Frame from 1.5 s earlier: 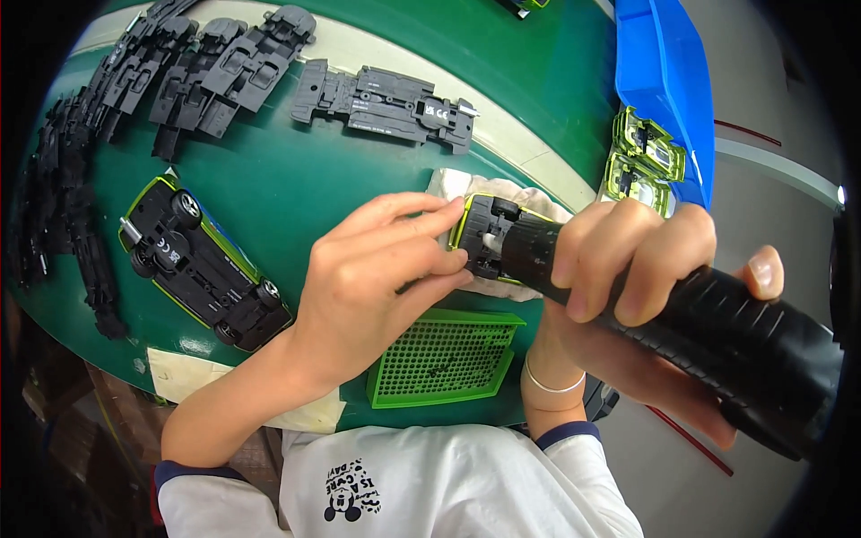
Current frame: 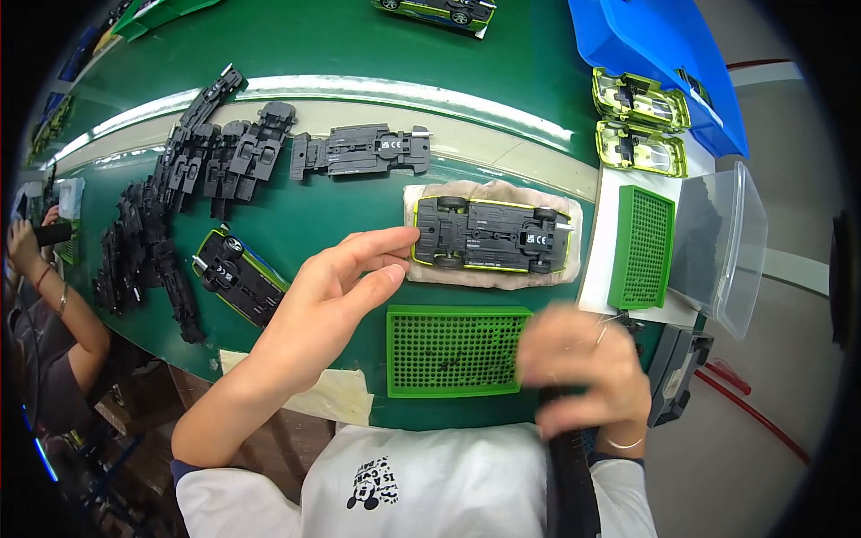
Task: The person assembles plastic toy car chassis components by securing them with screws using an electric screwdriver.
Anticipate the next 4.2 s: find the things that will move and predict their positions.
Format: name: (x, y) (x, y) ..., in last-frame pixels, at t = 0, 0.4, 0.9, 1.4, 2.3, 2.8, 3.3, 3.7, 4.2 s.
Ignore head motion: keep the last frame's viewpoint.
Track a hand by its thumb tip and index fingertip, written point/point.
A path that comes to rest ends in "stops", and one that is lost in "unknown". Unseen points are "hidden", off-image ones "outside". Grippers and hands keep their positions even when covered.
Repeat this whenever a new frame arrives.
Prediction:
black electric screwdriver: (570, 464) (562, 467) (562, 467) (562, 467) (562, 467) (562, 467) (562, 467) (554, 472) (744, 380)
left hand: (401, 267)/(415, 234) (412, 285)/(423, 242) (392, 259)/(405, 236) (399, 265)/(409, 238) (396, 265)/(411, 239) (403, 255)/(411, 235) (434, 280)/(467, 184) (421, 270)/(438, 189) (431, 271)/(435, 191)
right hand: (537, 429)/(523, 369) (516, 271)/(522, 202) (538, 280)/(563, 216) (545, 275)/(570, 230) (552, 286)/(583, 211) (560, 300)/(592, 220) (569, 295)/(596, 209) (556, 492)/(526, 479) unknown

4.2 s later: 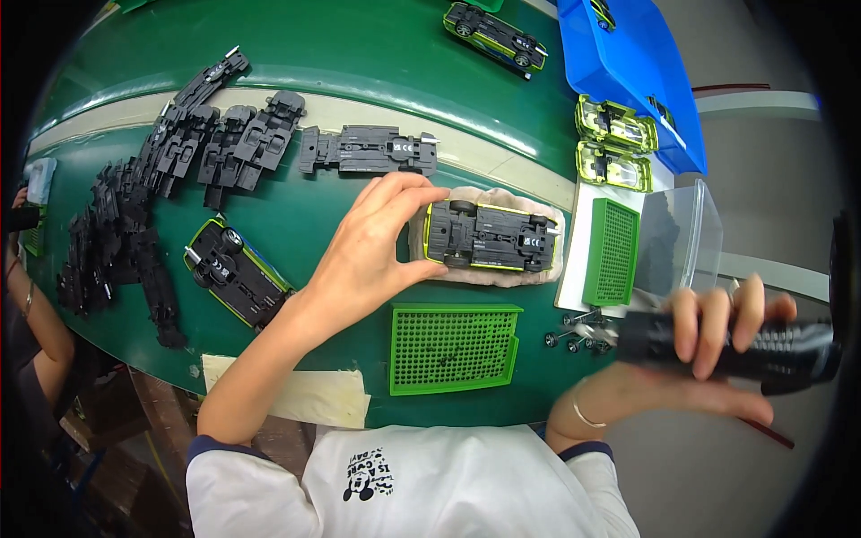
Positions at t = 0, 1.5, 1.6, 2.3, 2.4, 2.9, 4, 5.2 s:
black electric screwdriver: (720, 347) (602, 247) (600, 246) (593, 233) (599, 234) (625, 255) (699, 419) (591, 474)
black chassis base plate: (491, 237) (477, 236) (476, 237) (470, 232) (472, 234) (471, 235) (336, 161) (336, 161)
assembled green and black toy car: (495, 36) (495, 36) (495, 36) (495, 36) (495, 36) (495, 36) (495, 36) (428, 32)
left hand: (433, 269)/(447, 194) (442, 274)/(456, 192) (441, 274)/(456, 193) (429, 288)/(438, 232) (428, 291)/(441, 233) (442, 284)/(442, 244) (482, 337)/(500, 297) (406, 62)/(424, 6)
right hand: (769, 422)/(791, 289) (697, 415)/(684, 141) (691, 418)/(678, 142) (683, 411)/(655, 138) (683, 409)/(656, 135) (667, 420)/(654, 157) (702, 508)/(746, 406) (561, 429)/(546, 393)

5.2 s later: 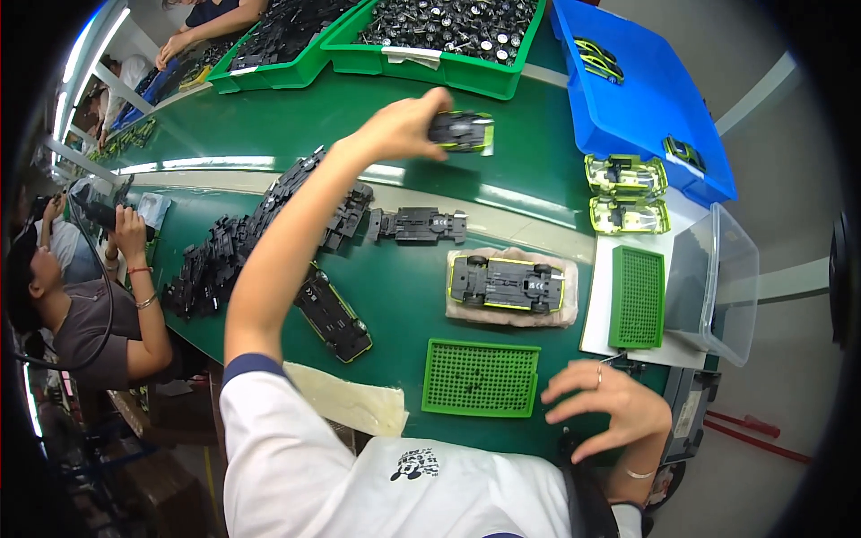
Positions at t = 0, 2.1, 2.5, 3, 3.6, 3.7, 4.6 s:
assembled green and black toy car: (451, 132) (325, 204) stops
axle with two black wheels: hidden (473, 279) (479, 279) (570, 369) hidden hidden (560, 349)
axle with two black wheels: hidden (539, 287) (556, 291) (607, 351) (584, 366) (583, 365) (587, 382)
left hand: (442, 157)/(446, 109) (397, 277)/(394, 202) (473, 307)/(492, 248) (559, 368)/(592, 330) (578, 357)/(580, 337) (570, 351)/(576, 326) (461, 290)/(468, 266)
right hand: (571, 458)/(552, 418) (540, 316)/(544, 242) (561, 323)/(572, 267) (603, 376)/(620, 330) (585, 388)/(598, 346) (587, 387)/(599, 344) (542, 318)/(551, 257)

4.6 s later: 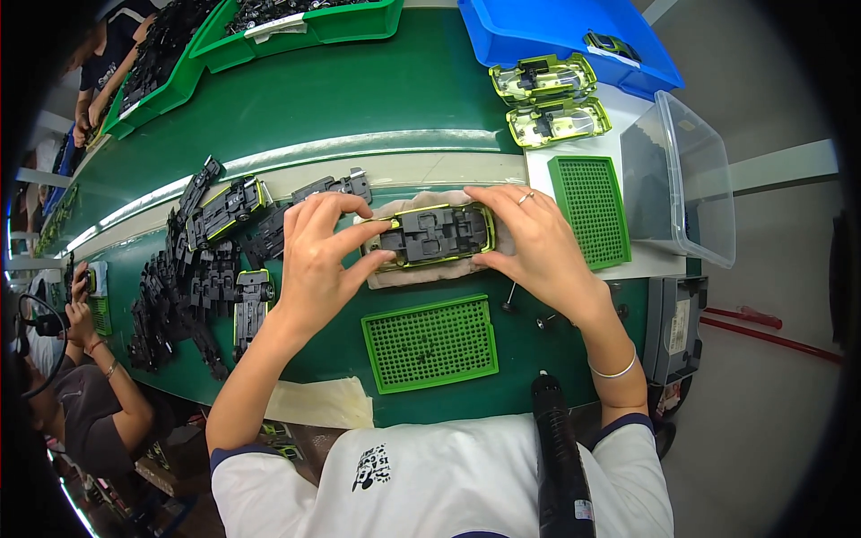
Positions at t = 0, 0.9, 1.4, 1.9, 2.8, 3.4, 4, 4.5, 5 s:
black electric screwdriver: (561, 457) (561, 457) (571, 471) (582, 445) (584, 452) (584, 452) (599, 452) (611, 441) (623, 429)
lime green toy car body: (430, 234) (431, 234) (431, 234) (431, 234) (431, 234) (568, 115) (567, 113) (555, 119) (555, 119)
dark grey car interior insert: (433, 233) (535, 163) (235, 186) (205, 275) hidden hidden hidden hidden hidden
lime green toy car body: outside outside outside outside outside outside outside outside (497, 6)
left hand: (381, 254)/(380, 227) (479, 164)/(480, 137) (200, 225)/(187, 201) (198, 316)/(183, 312) (338, 278)/(318, 195) (541, 148)/(545, 88) (560, 137)/(563, 89) outside (489, 22)/outside
right hand: (485, 259)/(473, 189) (606, 320)/(618, 274) (583, 452)/(551, 447) (591, 439)/(578, 447) (505, 250)/(503, 173) (611, 153)/(640, 113) (638, 461)/(574, 457) (633, 428)/(587, 457) (653, 407)/(614, 436)

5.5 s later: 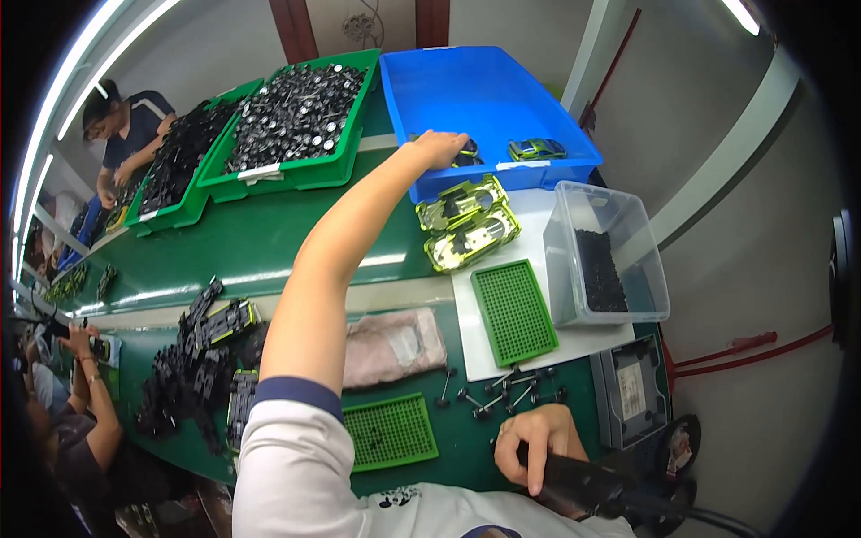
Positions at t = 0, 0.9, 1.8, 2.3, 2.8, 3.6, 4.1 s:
black electric screwdriver: (572, 484) (543, 290) (499, 268) (479, 259) (460, 248) (469, 276) (461, 271)
lime green toy car body: (460, 157) (371, 325) (380, 348) (381, 353) (379, 355) (381, 361) (383, 361)
assembled green and black toy car: (464, 145) (444, 155) stops
black chassis base plate: hidden (377, 322) (382, 348) (383, 353) (379, 356) (382, 362) (384, 361)
left hand: (454, 166)/(463, 147) (390, 345)/(354, 295) (369, 383)/(343, 331) (369, 385)/(346, 334) (364, 388)/(348, 337) (367, 394)/(349, 341) (368, 393)/(351, 340)
right hand: (561, 484)/(539, 492) (553, 337)/(512, 284) (510, 326)/(485, 202) (465, 327)/(464, 209) (399, 321)/(446, 220) (446, 312)/(461, 234) (440, 336)/(442, 251)

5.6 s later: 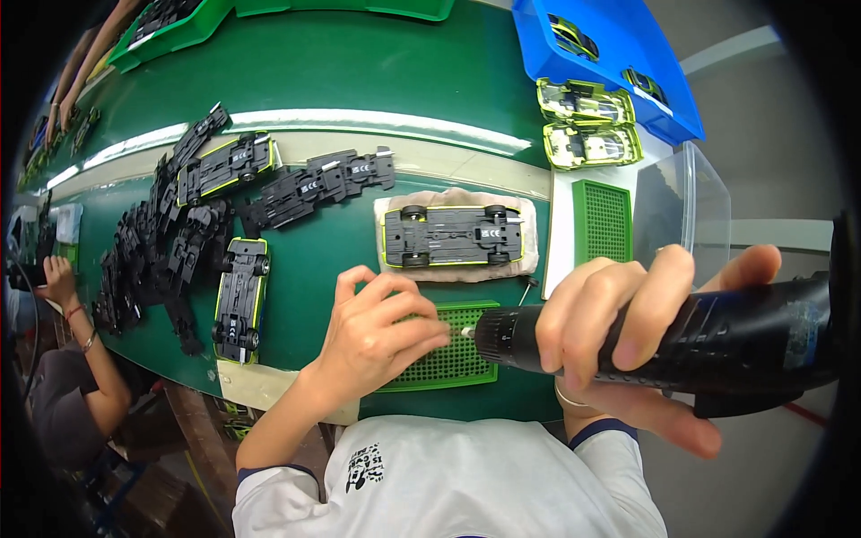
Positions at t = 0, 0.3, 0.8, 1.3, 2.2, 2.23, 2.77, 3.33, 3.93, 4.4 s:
black electric screwdriver: (659, 343) (588, 186) (519, 192) (553, 213) (581, 478) (580, 477) (561, 463) stops
lime green toy car body: (453, 235) (442, 238) (437, 240) (448, 238) (456, 235) (453, 235) (456, 239) (452, 233) stops
black chassis base plate: (453, 235) (431, 237) (424, 241) (435, 239) (459, 232) (456, 232) (468, 235) (298, 186) (341, 176) (341, 176)
axle with two black wheels: (414, 237) (414, 237) (414, 237) (414, 237) (414, 237) (414, 237) (414, 237) (414, 237) (374, 230) (388, 177)
axle with two black wheels: (496, 234) hidden hidden hidden hidden hidden hidden (495, 234) (559, 196) (567, 236)
left hand: (438, 340)/(436, 324) (415, 284)/(387, 200) (418, 275)/(403, 207) (421, 276)/(402, 208) (517, 259)/(516, 219) (519, 256)/(516, 221) (524, 234)/(515, 215) (295, 90)/(279, 92) (357, 254)/(368, 215) (399, 201)/(404, 172)
right hand: (683, 465)/(765, 206) (537, 392)/(510, 160) (409, 335)/(409, 185) (572, 411)/(503, 110) (604, 468)/(551, 448) (577, 448)/(540, 409) (478, 264)/(520, 158) (485, 265)/(498, 174) (543, 225)/(563, 148) (562, 262)/(568, 208)

